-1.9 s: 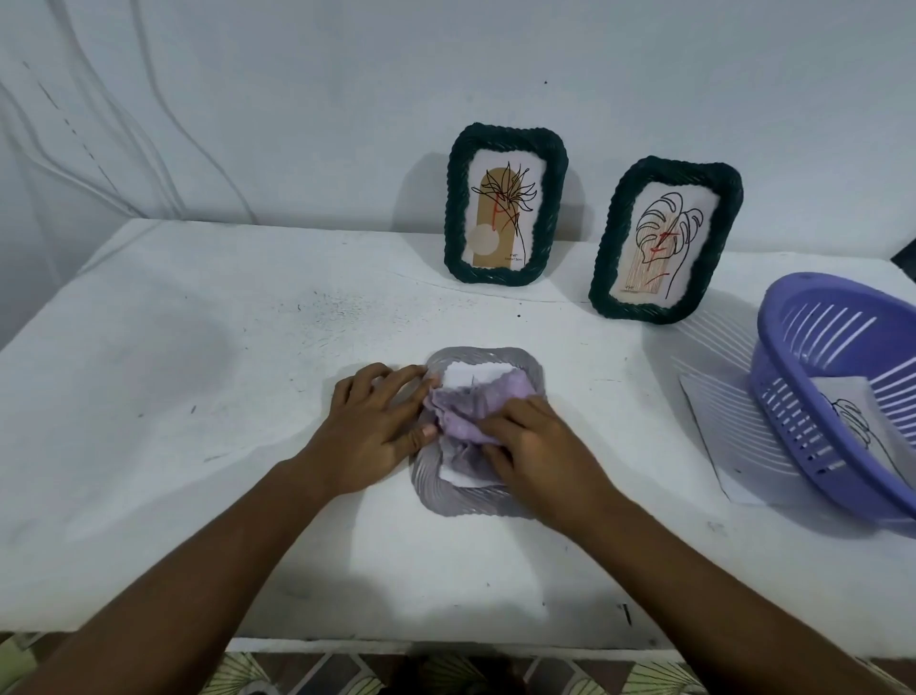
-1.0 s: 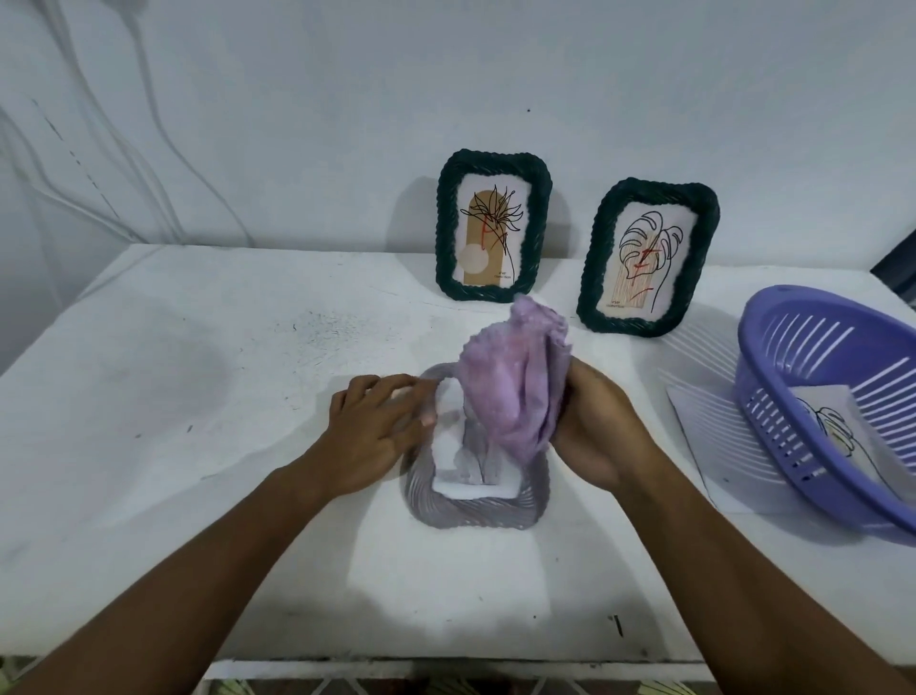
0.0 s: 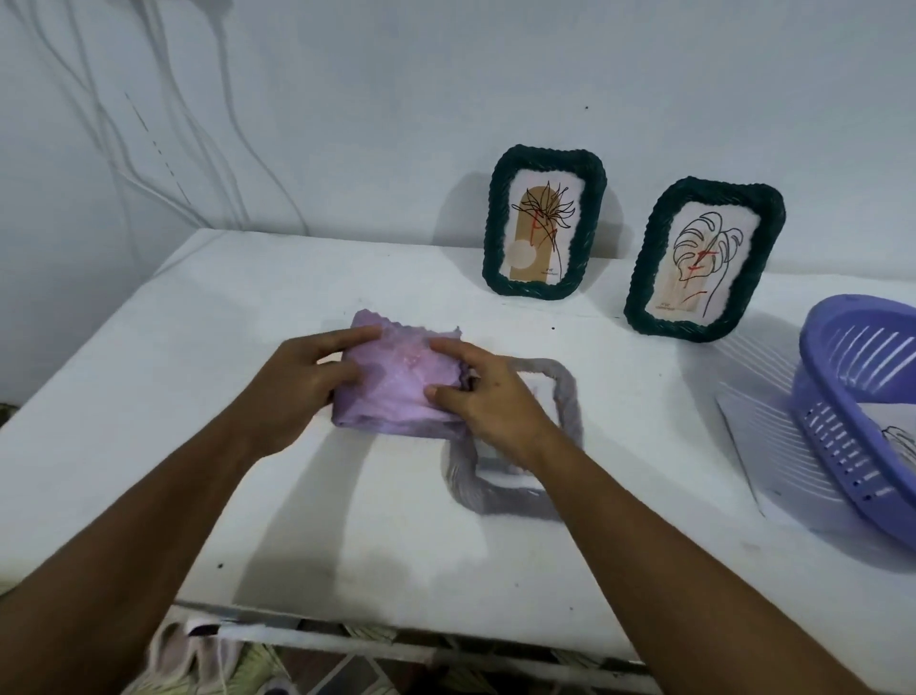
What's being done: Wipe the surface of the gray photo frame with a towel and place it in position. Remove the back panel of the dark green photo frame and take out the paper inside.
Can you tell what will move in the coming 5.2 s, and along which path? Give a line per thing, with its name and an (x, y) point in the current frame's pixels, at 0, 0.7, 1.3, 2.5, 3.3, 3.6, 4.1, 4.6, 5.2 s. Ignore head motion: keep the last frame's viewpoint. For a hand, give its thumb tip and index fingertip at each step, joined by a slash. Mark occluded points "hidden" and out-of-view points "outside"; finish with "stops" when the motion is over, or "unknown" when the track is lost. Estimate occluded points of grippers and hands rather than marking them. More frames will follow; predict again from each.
purple towel: (399, 378) (321, 426) (313, 424) stops
gray photo frame with cat picture: (515, 438) (515, 438) (515, 437) (418, 289) (383, 216) (383, 224) (383, 235) stops
left hand: (356, 375)/(383, 337) (277, 424)/(289, 390) (466, 410)/(476, 371) (367, 299)/(367, 239) (340, 253)/(345, 176) (342, 260)/(336, 178) (343, 268)/(331, 185) (374, 236)/(389, 212) (485, 233)/(505, 197)
right hand: (426, 391)/(425, 342) (339, 435)/(346, 403) (550, 418)/(551, 382) (464, 282)/(458, 236) (425, 228)/(416, 183) (421, 231)/(412, 190) (421, 241)/(411, 201) (493, 233)/(495, 198) (572, 235)/(582, 204)

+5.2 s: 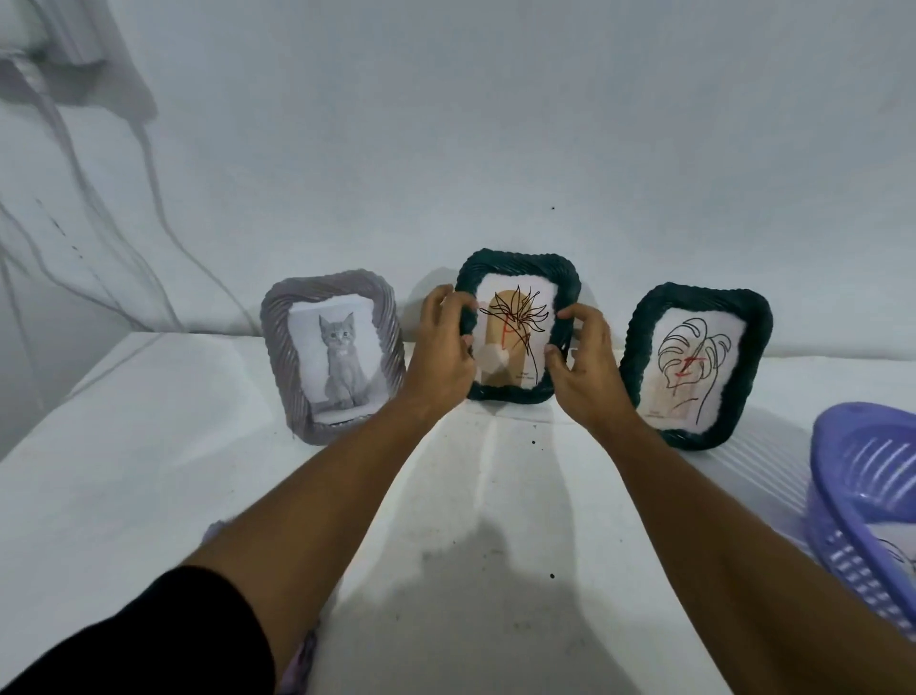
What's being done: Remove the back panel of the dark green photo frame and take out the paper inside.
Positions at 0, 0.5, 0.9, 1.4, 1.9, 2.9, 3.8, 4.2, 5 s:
dark green photo frame: (517, 327) (517, 330) (516, 398) (504, 513) (488, 522) (512, 611) (510, 614) (509, 613) (515, 630)
brown cardboard back panel: hidden hidden hidden hidden hidden (511, 620) (510, 623) (510, 622) (514, 641)
paper with spiky flower print: (514, 330) (515, 334) (515, 398) (503, 507) (495, 519) hidden hidden hidden hidden
left hand: (453, 344)/(473, 306) (455, 354)/(473, 322) (456, 411)/(460, 388) (436, 512)/(449, 479) (471, 472)/(462, 415) (481, 611)/(465, 543) (479, 591)/(462, 532) (481, 590)/(469, 508) outside
right hand: (550, 346)/(558, 313) (561, 341)/(561, 310) (575, 398)/(573, 360) (563, 500)/(553, 463) (542, 442)/(537, 426) (574, 554)/(571, 523) (543, 565)/(538, 511) (547, 567)/(538, 509) outside

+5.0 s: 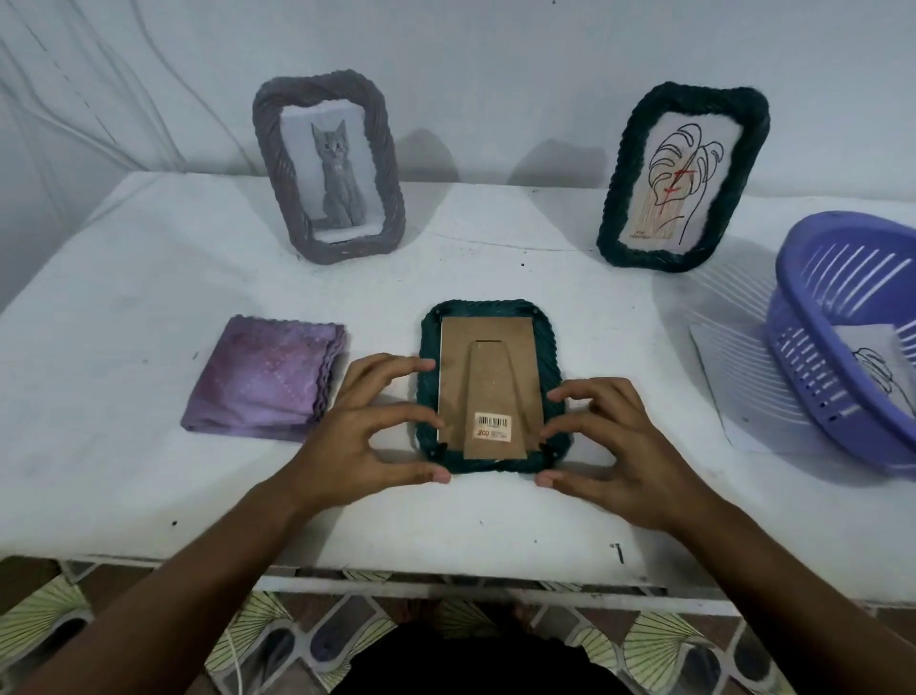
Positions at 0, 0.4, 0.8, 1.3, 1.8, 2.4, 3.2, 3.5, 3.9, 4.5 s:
dark green photo frame: (492, 385) (492, 387) (493, 388) (496, 388) (501, 389) (514, 397) (497, 391) stops
brown cardboard back panel: (490, 385) (491, 388) (492, 388) (496, 385) (500, 388) (498, 367) (371, 375) (362, 385) (363, 393) (363, 393)
left hand: (448, 476)/(447, 424) (450, 474)/(454, 441) (453, 472)/(459, 451) (513, 390)/(470, 345) (530, 376)/(474, 354) (524, 356)/(476, 346) (385, 360)/(359, 383) (382, 371)/(338, 366) (435, 351)/(396, 316) (478, 356)/(447, 327)
right hand: (539, 476)/(539, 434) (542, 476)/(538, 443) (542, 476)/(534, 464) (552, 372)/(544, 343) (557, 364)/(551, 345) (548, 358)/(543, 334) (539, 371)/(538, 346) (539, 370)/(539, 345) (518, 372)/(536, 327) (516, 374)/(536, 326)

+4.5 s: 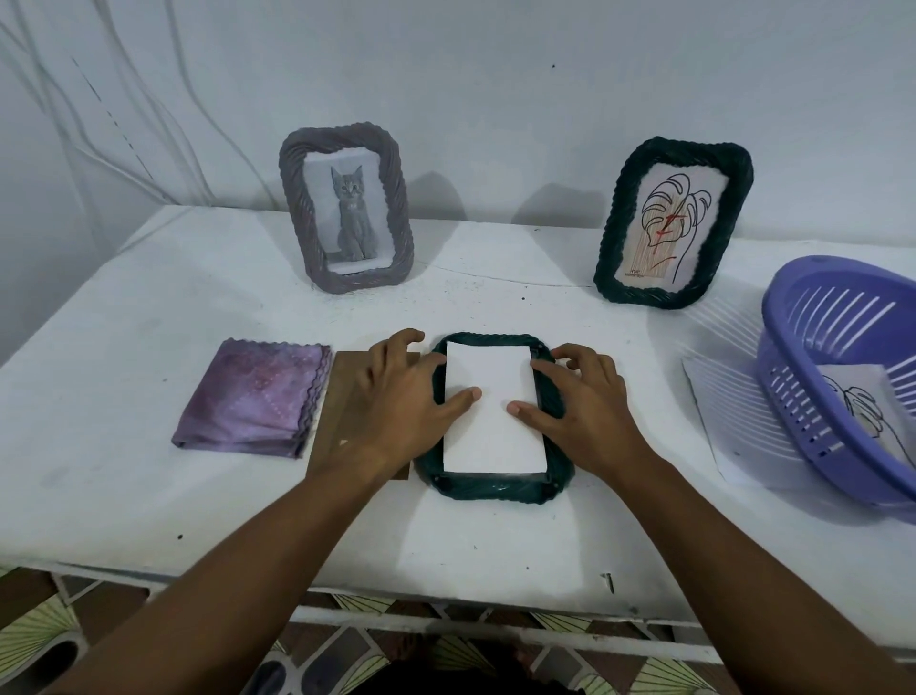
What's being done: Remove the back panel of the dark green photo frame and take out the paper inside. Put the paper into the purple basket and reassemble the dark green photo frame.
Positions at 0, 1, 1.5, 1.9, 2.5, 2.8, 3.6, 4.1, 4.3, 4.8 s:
paper with spiky flower print: (491, 407) (603, 361) (733, 409) (750, 429) (734, 428) stops
paper with monstera leaf print: (864, 410) (864, 410) (864, 410) (864, 410) (864, 410) (863, 427) (866, 424) (849, 423) (849, 420) outside
left hand: (477, 383)/(449, 354) (588, 374)/(592, 311) (730, 414)/(706, 356) (751, 428)/(720, 364) (818, 340)/(807, 300) (825, 349)/(802, 318) (830, 348)/(805, 314) (834, 357)/(810, 320) (836, 358)/(811, 321) outside
right hand: (513, 401)/(534, 356) (732, 331)/(748, 291) (808, 349)/(810, 305) (795, 360)/(795, 314) (882, 369)/(886, 335) (860, 432)/(875, 371) (890, 395)/(912, 384) (834, 406)/(868, 379) (860, 402)/(881, 366) outside

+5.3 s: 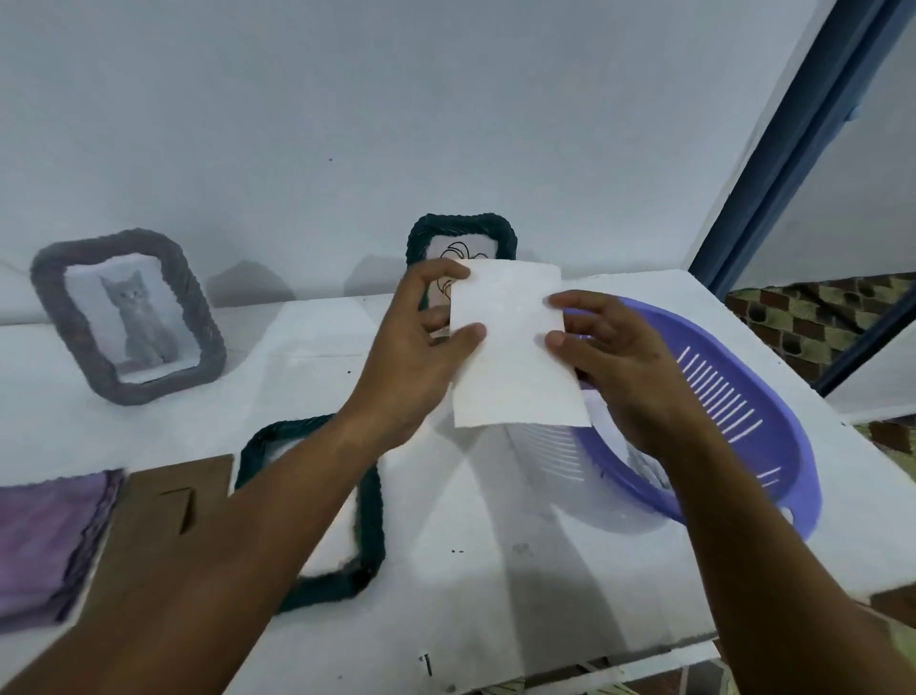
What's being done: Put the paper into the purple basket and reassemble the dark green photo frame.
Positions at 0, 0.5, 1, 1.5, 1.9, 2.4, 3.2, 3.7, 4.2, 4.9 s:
brown cardboard back panel: (160, 523) (160, 523) (160, 523) (160, 523) (160, 523) (160, 523) (161, 534) (274, 500) (305, 501) (311, 501)
paper with monstera leaf print: (514, 344) (319, 457) (297, 516) (298, 508) (300, 506) (298, 506) (319, 506) (319, 506) hidden hidden
left hand: (481, 328)/(469, 273) (288, 452)/(295, 411) (275, 509)/(277, 466) (277, 495)/(281, 457) (280, 494)/(282, 452) (262, 500)/(255, 470) (171, 564)/(123, 559) (291, 509)/(233, 508) (325, 514)/(267, 511) (333, 514)/(274, 511)
right hand: (551, 337)/(548, 302) (365, 441)/(360, 407) (334, 488)/(330, 452) (329, 481)/(331, 444) (330, 483)/(332, 444) (340, 471)/(339, 436) (358, 465)/(363, 434) (382, 450)/(367, 432) (380, 451)/(367, 434) (376, 455)/(367, 435)

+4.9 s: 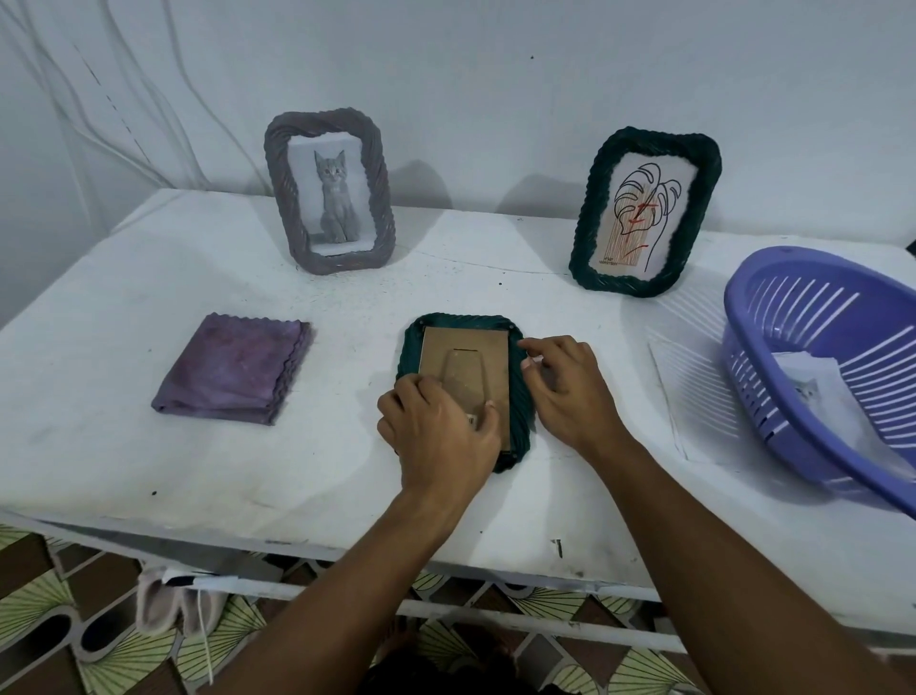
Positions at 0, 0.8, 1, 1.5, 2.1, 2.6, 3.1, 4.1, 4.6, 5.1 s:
dark green photo frame: (465, 391) (462, 393) (462, 393) (464, 393) (459, 388) (459, 390) (460, 389) (466, 387) (409, 348) (381, 346)
brown cardboard back panel: (464, 387) (463, 391) (463, 393) (465, 392) (459, 386) (458, 388) (460, 389) (466, 388) (401, 352) (373, 356)
left hand: (488, 400)/(435, 385) (434, 342)/(425, 311) (436, 343)/(429, 310) (435, 342)/(433, 323) (414, 446)/(427, 430) (415, 454)/(420, 436) (418, 446)/(414, 441) (449, 361)/(455, 351) (427, 288)/(425, 258) (397, 279)/(399, 239)
right hand: (529, 361)/(520, 342) (495, 345)/(504, 316) (494, 345)/(504, 314) (496, 348)/(500, 324) (503, 449)/(501, 426) (505, 459)/(509, 443) (502, 452)/(510, 439) (520, 355)/(526, 337) (458, 316)/(462, 287) (432, 322)/(442, 300)

